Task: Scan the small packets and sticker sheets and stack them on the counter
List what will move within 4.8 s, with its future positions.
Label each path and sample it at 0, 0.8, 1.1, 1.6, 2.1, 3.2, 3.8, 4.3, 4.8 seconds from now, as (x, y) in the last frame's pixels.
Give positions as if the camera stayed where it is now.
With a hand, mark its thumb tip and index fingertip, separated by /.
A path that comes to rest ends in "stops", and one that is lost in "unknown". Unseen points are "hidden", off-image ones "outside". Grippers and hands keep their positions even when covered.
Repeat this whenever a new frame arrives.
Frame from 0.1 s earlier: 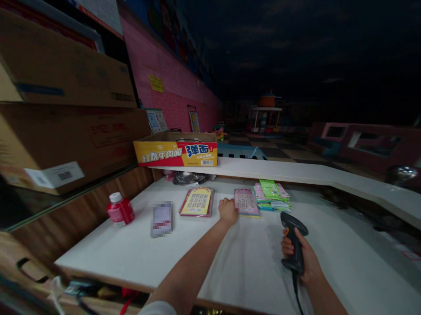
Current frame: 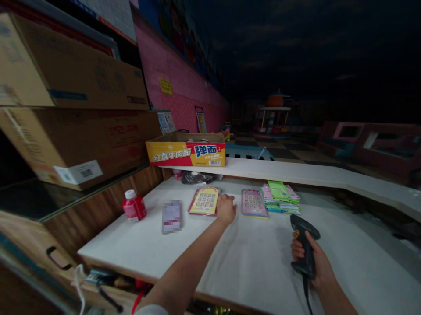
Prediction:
black handheld barcode scanner: (306, 244) (307, 246) (307, 245) (306, 242) (283, 250) (301, 242) (303, 239) (303, 238) (305, 241)
yellow sticker sheet: (205, 200) (205, 202) (203, 202) (235, 195) (236, 198) (236, 199) (247, 199) (253, 197) (254, 199)
left hand: (235, 205)/(234, 199) (199, 211)/(189, 203) (199, 212)/(190, 207) (231, 210)/(230, 209) (229, 214)/(229, 216) (229, 213)/(228, 209) (244, 208)/(238, 200) (248, 208)/(250, 202) (226, 201)/(225, 193)
right hand: (302, 233)/(298, 235) (302, 234)/(299, 236) (303, 233)/(299, 236) (303, 231)/(298, 235) (278, 235)/(275, 241) (297, 228)/(291, 234) (303, 226)/(296, 231) (302, 225)/(295, 230) (302, 230)/(298, 234)

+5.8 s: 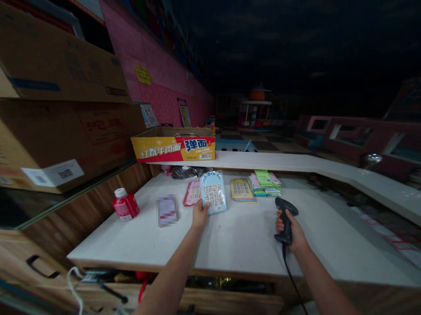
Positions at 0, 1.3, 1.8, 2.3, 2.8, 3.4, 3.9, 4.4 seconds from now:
light blue sticker sheet: (213, 192) (214, 192) (233, 192) (237, 186) (244, 189) stops
left hand: (211, 201)/(210, 199) (211, 202)/(210, 199) (226, 191)/(223, 187) (238, 192)/(231, 191) (236, 191)/(232, 185) (199, 200)/(190, 196) (197, 203)/(186, 197) unknown

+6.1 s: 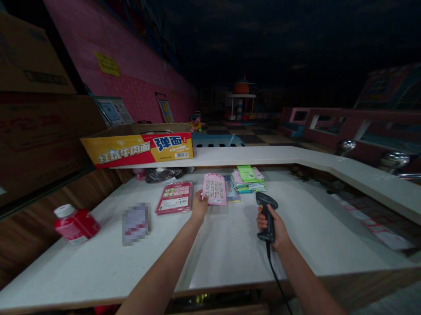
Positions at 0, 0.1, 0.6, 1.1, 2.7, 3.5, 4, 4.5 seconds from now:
black handheld barcode scanner: (267, 215) (267, 216) (266, 214) (267, 218) (240, 239) (240, 234) (277, 221) (274, 219)
pink sticker sheet: (214, 189) (217, 185) (224, 186) (222, 189) (222, 189) (222, 189) (222, 189) hidden
red-backed sticker packet: (175, 198) (175, 198) (175, 198) (175, 198) (192, 197) (191, 198) (194, 202) (219, 188)
left hand: (207, 196)/(207, 190) (210, 193)/(209, 188) (217, 194)/(216, 192) (175, 199)/(176, 194) (179, 213)/(177, 213) (179, 213)/(177, 212) (183, 213)/(182, 208) (213, 189)/(208, 188)
right hand: (266, 205)/(262, 209) (266, 204)/(261, 209) (265, 204)/(260, 209) (264, 209)/(261, 211) (233, 227)/(231, 232) (236, 220)/(234, 228) (276, 211)/(273, 218) (272, 208)/(268, 213)

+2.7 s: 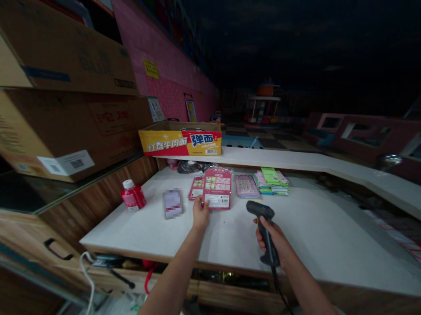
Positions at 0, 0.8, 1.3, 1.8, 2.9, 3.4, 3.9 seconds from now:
black handheld barcode scanner: (264, 228) (265, 224) (301, 220) (298, 218) (299, 222) stops
red-backed sticker packet: (218, 188) (218, 188) (222, 191) (244, 183) (242, 187) stops
left hand: (209, 199)/(206, 198) (210, 198)/(206, 197) (214, 198)/(211, 195) (238, 183)/(233, 182) (202, 196)/(195, 194) (201, 198)/(192, 193) (201, 198)/(190, 192)
right hand: (259, 216)/(255, 222) (263, 211)/(259, 218) (301, 210)/(297, 217) (297, 207)/(292, 212) (296, 214)/(293, 216) (297, 218)/(294, 218) (294, 220)/(295, 220)

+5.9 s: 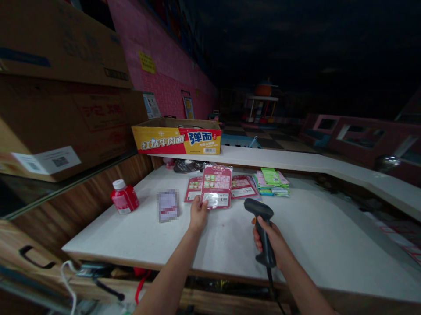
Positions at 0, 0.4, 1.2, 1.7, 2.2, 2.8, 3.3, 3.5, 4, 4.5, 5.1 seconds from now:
black handheld barcode scanner: (262, 228) (299, 221) (296, 219) (296, 218) (295, 218) (294, 218) (297, 222) (298, 222) (298, 223) (292, 223) (263, 236)
red-backed sticker packet: (216, 186) (218, 188) (239, 184) (245, 183) (248, 183) stops
red-backed sticker packet: (193, 189) (193, 189) (193, 189) (193, 189) (193, 189) (193, 189) (193, 189) (193, 189) (204, 193) (208, 192) (214, 190)
left hand: (208, 198)/(206, 199) (210, 198)/(206, 195) (235, 191)/(230, 187) (241, 191)/(233, 186) (245, 191)/(238, 185) (242, 190)/(235, 183) (205, 196)/(202, 191) (206, 201)/(202, 196) (204, 203)/(192, 194) unknown
right hand: (258, 215)/(255, 222) (299, 211)/(293, 216) (295, 208)/(290, 213) (295, 208)/(289, 211) (295, 208)/(289, 211) (295, 208)/(289, 211) (296, 214)/(291, 215) (295, 214)/(292, 215) (297, 214)/(293, 216) (287, 213)/(283, 216) (256, 223)/(255, 230)

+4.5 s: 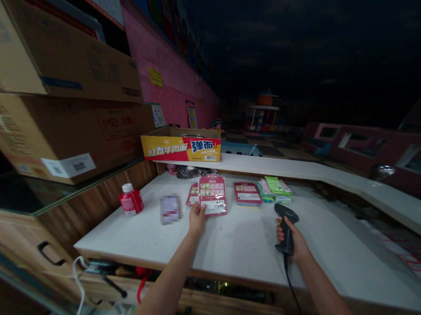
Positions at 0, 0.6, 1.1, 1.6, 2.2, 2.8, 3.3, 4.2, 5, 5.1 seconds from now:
black handheld barcode scanner: (287, 227) (257, 238) (287, 227) (289, 225) (290, 226) (291, 228) (291, 228) (256, 236) (286, 228) (287, 229)
red-backed sticker packet: (209, 197) (214, 196) (213, 195) (230, 192) (246, 189) stops
red-backed sticker packet: (193, 194) (193, 194) (193, 194) (193, 194) (193, 194) (205, 202) (210, 203) (216, 199) (212, 198) (216, 199)
right hand: (282, 218)/(279, 221) (251, 225)/(250, 233) (284, 217)/(280, 222) (289, 214)/(283, 219) (290, 216)/(285, 220) (289, 220)/(286, 222) (289, 221)/(287, 223) (249, 224)/(249, 232) (285, 218)/(279, 223) (285, 217)/(279, 222)

